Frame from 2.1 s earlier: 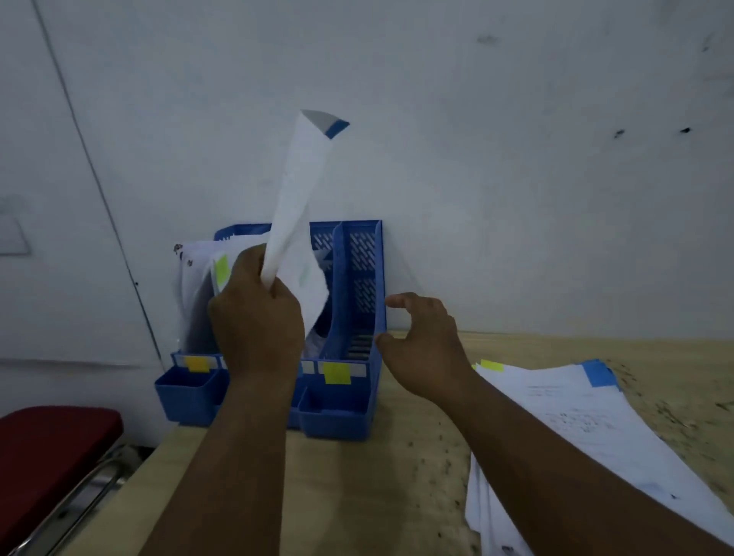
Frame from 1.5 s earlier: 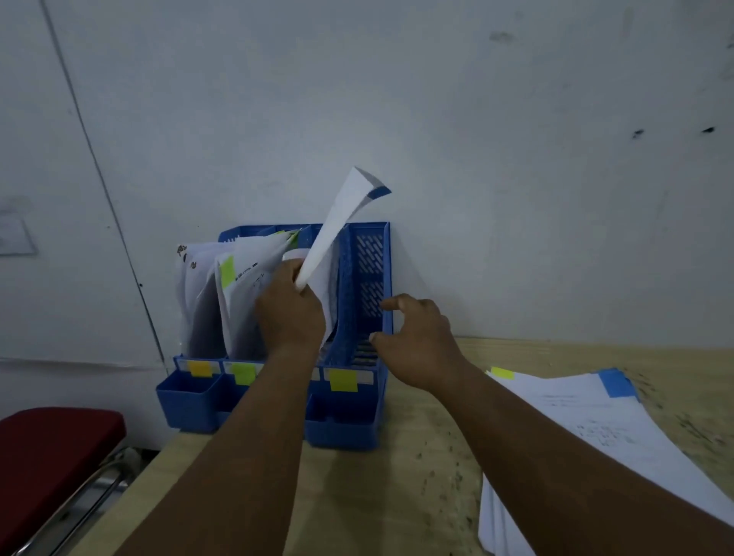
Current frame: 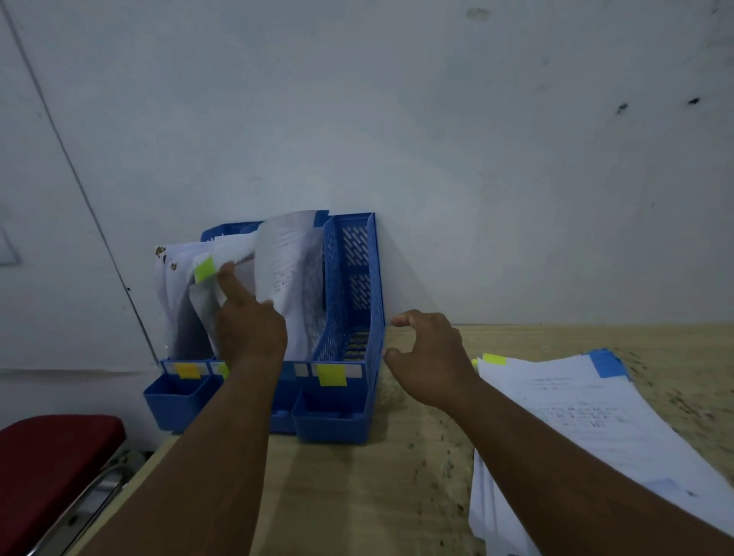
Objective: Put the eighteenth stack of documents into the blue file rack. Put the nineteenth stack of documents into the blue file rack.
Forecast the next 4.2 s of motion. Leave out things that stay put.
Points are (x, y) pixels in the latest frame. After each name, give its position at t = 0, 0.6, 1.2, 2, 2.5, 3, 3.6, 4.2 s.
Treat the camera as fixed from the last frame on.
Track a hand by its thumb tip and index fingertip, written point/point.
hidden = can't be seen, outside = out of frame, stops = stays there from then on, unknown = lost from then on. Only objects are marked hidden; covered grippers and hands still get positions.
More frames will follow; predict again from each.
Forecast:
white document with blue tab: (602, 436) (602, 436) (602, 436) (602, 436) (602, 436) (600, 439) (549, 400) (487, 373)
left hand: (264, 302)/(228, 263) (279, 325)/(229, 262) (351, 329)/(309, 278) (506, 423)/(499, 403) (504, 418)/(499, 402) (508, 423)/(504, 405) (498, 394)/(494, 363) (461, 368)/(457, 356)
right hand: (384, 346)/(392, 316) (387, 350)/(393, 318) (417, 364)/(423, 329) (523, 454)/(542, 415) (513, 475)/(531, 446) (511, 458)/(533, 462) (520, 425)/(537, 414) (543, 402)/(572, 370)

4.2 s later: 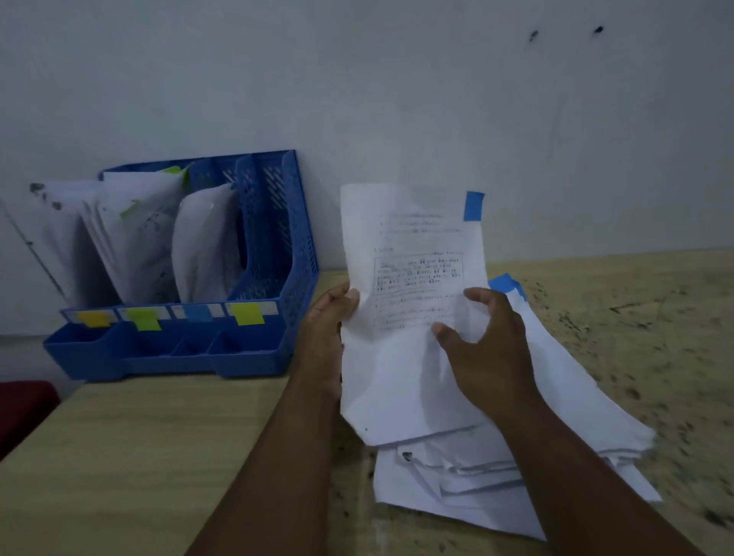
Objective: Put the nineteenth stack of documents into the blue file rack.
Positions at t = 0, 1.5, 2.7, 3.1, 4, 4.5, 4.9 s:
white document with blue tab: (413, 310) (219, 214) (204, 209) (232, 221) (210, 244) (217, 246) (217, 246)
left hand: (363, 295)/(365, 286) (147, 219)/(146, 194) (160, 200)/(174, 205) (201, 251)/(202, 258) (179, 250)/(184, 274) (200, 242)/(157, 225) (368, 315)/(363, 311)
right hand: (437, 321)/(465, 291) (262, 261)/(266, 234) (248, 257)/(258, 227) (249, 254)/(259, 220) (254, 267)/(265, 235) (279, 273)/(290, 239) (386, 321)/(400, 295)

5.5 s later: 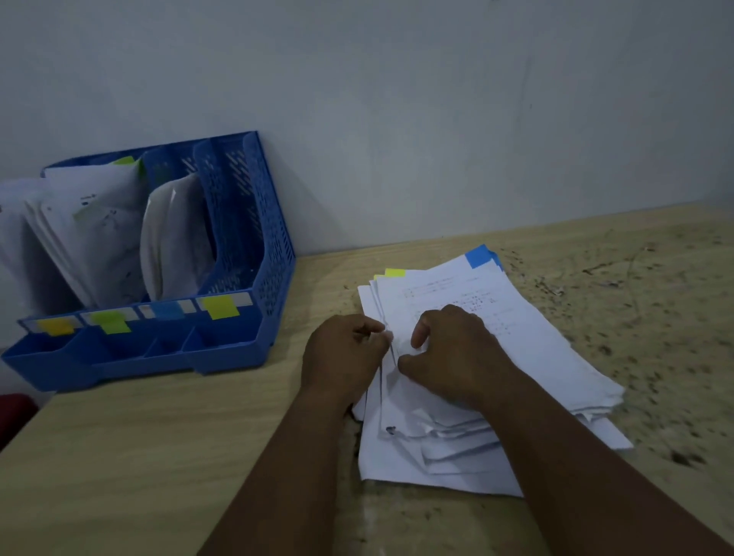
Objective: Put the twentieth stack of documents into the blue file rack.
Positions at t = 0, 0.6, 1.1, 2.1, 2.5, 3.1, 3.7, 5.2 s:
white document with blue tab: (493, 332) (493, 332) (491, 331) (409, 266) (399, 286) (328, 224) (184, 189) (186, 208)
left hand: (386, 332)/(384, 329) (407, 340)/(397, 327) (387, 342)/(401, 332) (354, 280)/(355, 289) (343, 274)/(316, 269) (239, 220)/(243, 213) (147, 210)/(143, 204) (172, 240)/(164, 231)
right hand: (396, 358)/(412, 344) (396, 355)/(424, 352) (393, 349)/(418, 346) (390, 296)/(429, 262) (363, 302)/(399, 261) (329, 249)/(367, 215) (238, 208)/(225, 198) (191, 248)/(191, 220)

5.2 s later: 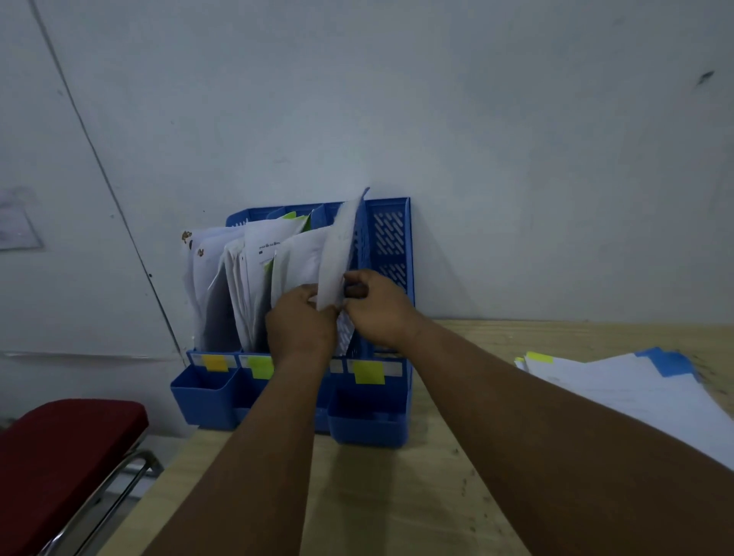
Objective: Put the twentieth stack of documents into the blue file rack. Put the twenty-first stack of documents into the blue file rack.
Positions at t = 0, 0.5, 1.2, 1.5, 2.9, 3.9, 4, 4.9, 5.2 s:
white document with blue tab: (337, 264) (326, 284) (326, 290) stops
white document with blue tab: (648, 413) (648, 413) (648, 413) (648, 413) (648, 413) (648, 413) (648, 413) (647, 450) (639, 445)
left hand: (333, 297)/(324, 287) (305, 286)/(307, 311) (387, 325)/(366, 323) (540, 394)/(528, 380) (583, 437)/(568, 406) (551, 439)/(563, 413) (551, 439)/(563, 413) (565, 432)/(558, 402) (566, 429)/(563, 407)
right hand: (346, 307)/(345, 278) (340, 308)/(334, 277) (442, 339)/(441, 302) (568, 403)/(560, 363) (606, 504)/(612, 472) (582, 479)/(618, 486) (585, 484)/(614, 482) (575, 471)/(589, 457) (579, 465)/(576, 449)

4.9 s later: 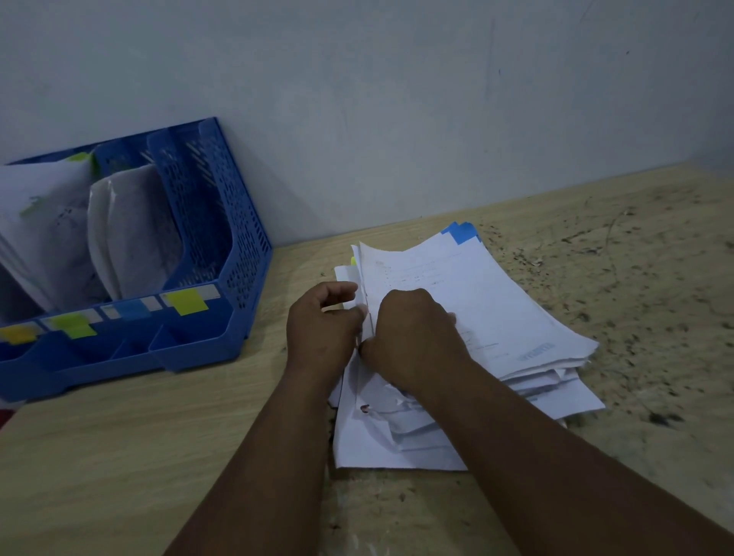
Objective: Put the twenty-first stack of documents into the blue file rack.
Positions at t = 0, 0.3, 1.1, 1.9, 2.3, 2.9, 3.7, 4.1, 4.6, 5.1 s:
white document with blue tab: (464, 310) (460, 308) (406, 276) (337, 257) (193, 191) (111, 189) (127, 173) (170, 196) (151, 224) (141, 219)
left hand: (362, 306)/(355, 284) (363, 304)/(359, 286) (350, 284)/(359, 289) (313, 273)/(302, 259) (149, 220)/(143, 222) (27, 225)/(32, 204) (77, 197)/(96, 204) (145, 239)/(152, 252) (105, 255)/(114, 267) (83, 227)/(98, 260)
right hand: (363, 333)/(377, 320) (367, 328)/(370, 317) (386, 286)/(408, 267) (375, 282)/(383, 246) (258, 273)/(262, 223) (174, 267)/(177, 228) (188, 249)/(192, 219) (189, 238)/(193, 210) (201, 244)/(205, 214) (216, 251)/(219, 221)

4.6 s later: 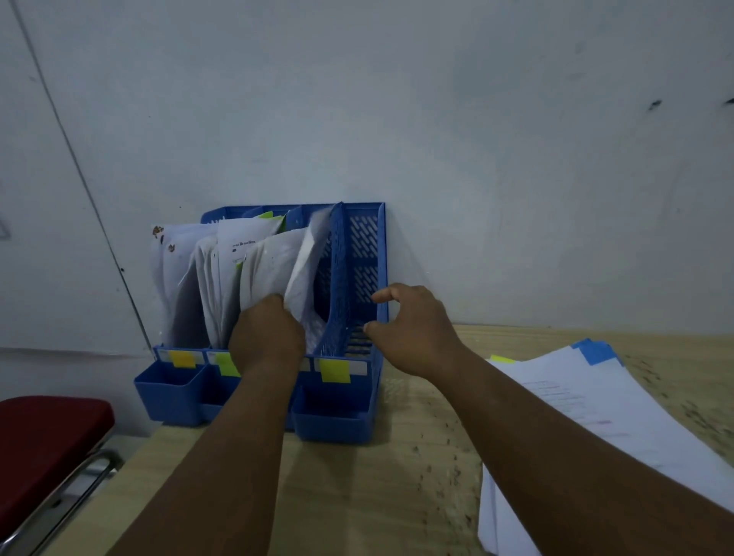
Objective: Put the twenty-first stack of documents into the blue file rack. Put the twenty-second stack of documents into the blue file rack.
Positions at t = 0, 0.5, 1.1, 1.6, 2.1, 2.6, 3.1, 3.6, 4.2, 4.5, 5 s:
white document with blue tab: (608, 426) (608, 426) (608, 426) (608, 426) (608, 426) (608, 426) (608, 426) (621, 448) (617, 448) (593, 429) (582, 423)
left hand: (278, 309)/(280, 321) (276, 284)/(274, 314) (268, 301)/(230, 287) (472, 380)/(458, 384) (520, 459)/(532, 440) (536, 459)/(537, 430) (547, 456)/(541, 436) (536, 442)/(530, 425) (544, 435)/(539, 442) (558, 409)/(564, 448) (540, 415)/(554, 423)
right hand: (369, 323)/(374, 293) (382, 333)/(387, 304) (404, 337)/(407, 307) (514, 399)/(520, 364) (552, 496)/(558, 449) (552, 469)/(570, 472) (556, 454)/(560, 460) (556, 454)/(563, 462) (570, 459)/(595, 486) (561, 444)/(560, 450) (548, 441)/(552, 455)

